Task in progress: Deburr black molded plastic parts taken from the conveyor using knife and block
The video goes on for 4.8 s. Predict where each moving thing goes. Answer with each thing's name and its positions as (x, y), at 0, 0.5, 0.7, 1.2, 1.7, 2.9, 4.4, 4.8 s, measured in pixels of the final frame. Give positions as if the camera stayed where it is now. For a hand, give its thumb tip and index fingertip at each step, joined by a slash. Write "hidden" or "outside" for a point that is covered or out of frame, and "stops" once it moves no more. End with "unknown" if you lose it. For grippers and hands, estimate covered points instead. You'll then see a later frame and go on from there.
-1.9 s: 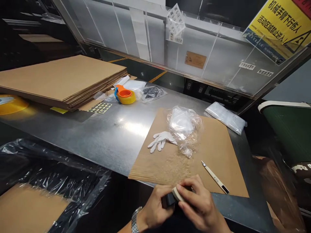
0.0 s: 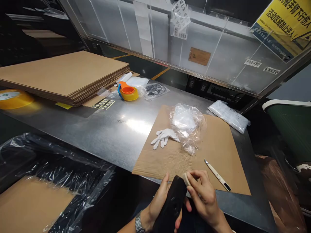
black molded plastic housing: (172, 205) (171, 193) (170, 185) (166, 186) (170, 186) (177, 197) (156, 171) (150, 172)
beige wedge-shaped block: (187, 181) (177, 174) (161, 206) (161, 211) (197, 165) (199, 166) stops
cream utility knife: (217, 175) (217, 175) (217, 175) (217, 175) (217, 175) (217, 175) (173, 199) (167, 199)
left hand: (171, 173)/(194, 201) (167, 170)/(177, 165) (168, 168)/(177, 165) (166, 167)/(169, 176) (174, 179)/(171, 160) (181, 197)/(184, 175) (150, 157)/(163, 159) (141, 161)/(157, 161)
right hand: (191, 189)/(185, 175) (178, 188)/(172, 174) (166, 216)/(158, 201) (166, 223)/(160, 210) (197, 166)/(197, 159) (188, 184)/(185, 184) (173, 204)/(168, 191) (166, 201)/(168, 213)

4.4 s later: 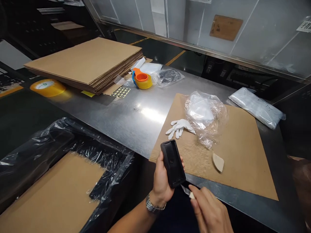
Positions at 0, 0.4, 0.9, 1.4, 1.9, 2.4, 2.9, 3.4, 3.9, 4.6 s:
black molded plastic housing: (173, 164) (168, 165) (166, 165) (167, 165) (167, 166) (164, 166) (157, 168) (153, 172) (158, 167) (167, 168)
cream utility knife: (193, 197) (185, 194) (180, 200) (181, 200) (181, 201) (179, 200) (180, 199) (177, 200) (180, 198) (191, 193)
left hand: (167, 149)/(180, 153) (158, 152)/(174, 154) (156, 154)/(172, 156) (155, 154)/(171, 154) (155, 155)/(164, 144) (151, 158)/(160, 145) (141, 167)/(143, 149) (137, 173)/(135, 154) (143, 165)/(147, 149) (159, 155)/(173, 158)
right hand: (192, 201)/(186, 187) (185, 196)/(186, 208) (180, 198)/(186, 218) (181, 198)/(186, 217) (180, 199)/(186, 217) (175, 200)/(178, 218) (185, 202)/(181, 191) (188, 204)/(179, 192) (190, 204)/(181, 189) (195, 199)/(191, 184)

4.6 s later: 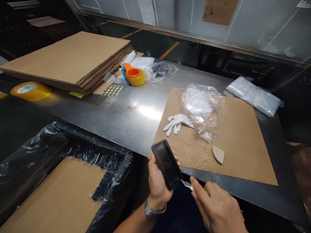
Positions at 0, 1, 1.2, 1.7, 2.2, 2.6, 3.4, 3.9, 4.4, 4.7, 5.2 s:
black molded plastic housing: (167, 164) (170, 164) (171, 165) (171, 165) (175, 162) (186, 170) (196, 196) (194, 192) (192, 185) (191, 182) (198, 179)
cream utility knife: (192, 188) (194, 188) (197, 187) (195, 187) (204, 208) (232, 154) (236, 161) stops
left hand: (157, 152)/(172, 154) (159, 152)/(177, 155) (161, 150)/(178, 154) (163, 149)/(178, 155) (166, 149)/(182, 155) (184, 155)/(196, 164) (195, 171)/(209, 193) (191, 169)/(205, 189) (189, 166)/(201, 176) (186, 162)/(200, 174) (201, 173)/(203, 160)
right hand: (197, 193)/(192, 179) (199, 191)/(194, 179) (202, 189)/(197, 183) (199, 187)/(201, 195) (197, 189)/(194, 210) (232, 155)/(231, 151) (202, 171)/(199, 161) (205, 173)/(203, 160) (198, 180)/(200, 159) (196, 202)/(200, 165) (202, 172)/(208, 152)

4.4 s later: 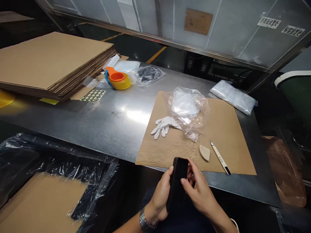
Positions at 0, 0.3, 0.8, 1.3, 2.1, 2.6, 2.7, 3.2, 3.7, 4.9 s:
black molded plastic housing: (178, 184) (177, 182) (183, 178) (193, 180) (190, 194) (191, 203) (191, 204) (192, 204) (191, 208) (195, 199)
left hand: (175, 166)/(187, 174) (172, 163)/(185, 173) (185, 171)/(188, 159) (185, 187)/(192, 173) (188, 210)/(185, 197) (184, 217)/(185, 203) (184, 219)/(185, 203) (191, 218)/(185, 205) (186, 224)/(186, 210) (191, 213)/(189, 199)
right hand: (184, 179)/(186, 159) (181, 200)/(186, 164) (187, 171)/(193, 151) (198, 162)/(196, 157) (189, 173)/(188, 170) (187, 179)/(186, 177) (188, 180)/(186, 177) (188, 181)/(187, 178) (188, 184)/(188, 180) (197, 180)/(197, 173)

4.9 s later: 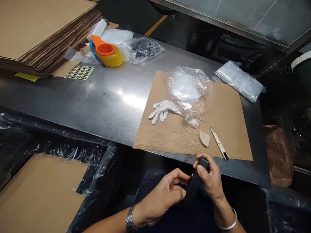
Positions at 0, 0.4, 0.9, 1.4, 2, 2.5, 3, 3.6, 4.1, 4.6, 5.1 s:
left hand: (190, 195)/(188, 182) (189, 194)/(185, 186) (188, 196)/(186, 186) (189, 193)/(185, 187) (190, 197)/(189, 184) (189, 195)/(189, 182) (188, 195)/(189, 182) (191, 194)/(188, 185) (191, 197)/(187, 188) (192, 194)/(186, 189) (191, 192)/(185, 189)
right hand: (197, 165)/(197, 158) (196, 166)/(196, 159) (195, 166)/(195, 159) (195, 166)/(195, 159) (198, 162)/(196, 158) (199, 164)/(199, 158) (200, 164)/(199, 158) (206, 163)/(200, 156) (206, 165)/(200, 156) (204, 168)/(200, 157) (199, 165)/(199, 160)

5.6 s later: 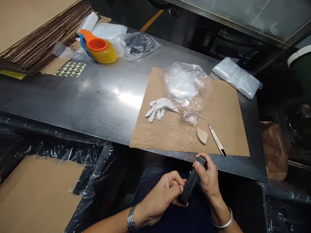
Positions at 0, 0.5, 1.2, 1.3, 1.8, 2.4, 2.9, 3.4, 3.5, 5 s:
black molded plastic housing: (192, 181) (191, 181) (190, 180) (190, 180) (192, 177) (185, 171) (179, 165) (179, 162) (179, 160) (180, 133)
left hand: (188, 189)/(183, 187) (188, 185)/(181, 188) (184, 186)/(181, 186) (184, 186)/(181, 184) (186, 182)/(181, 183) (183, 174)/(177, 182) (176, 163)/(177, 174) (174, 189)/(175, 175) (175, 188)/(175, 173) (171, 118)/(171, 113)
right hand: (195, 162)/(195, 158) (194, 161)/(195, 157) (193, 161)/(194, 158) (193, 160)/(194, 157) (195, 156)/(193, 156) (188, 148)/(188, 155) (180, 144)/(183, 149) (181, 141)/(183, 147) (181, 139)/(183, 145) (196, 90)/(191, 95)

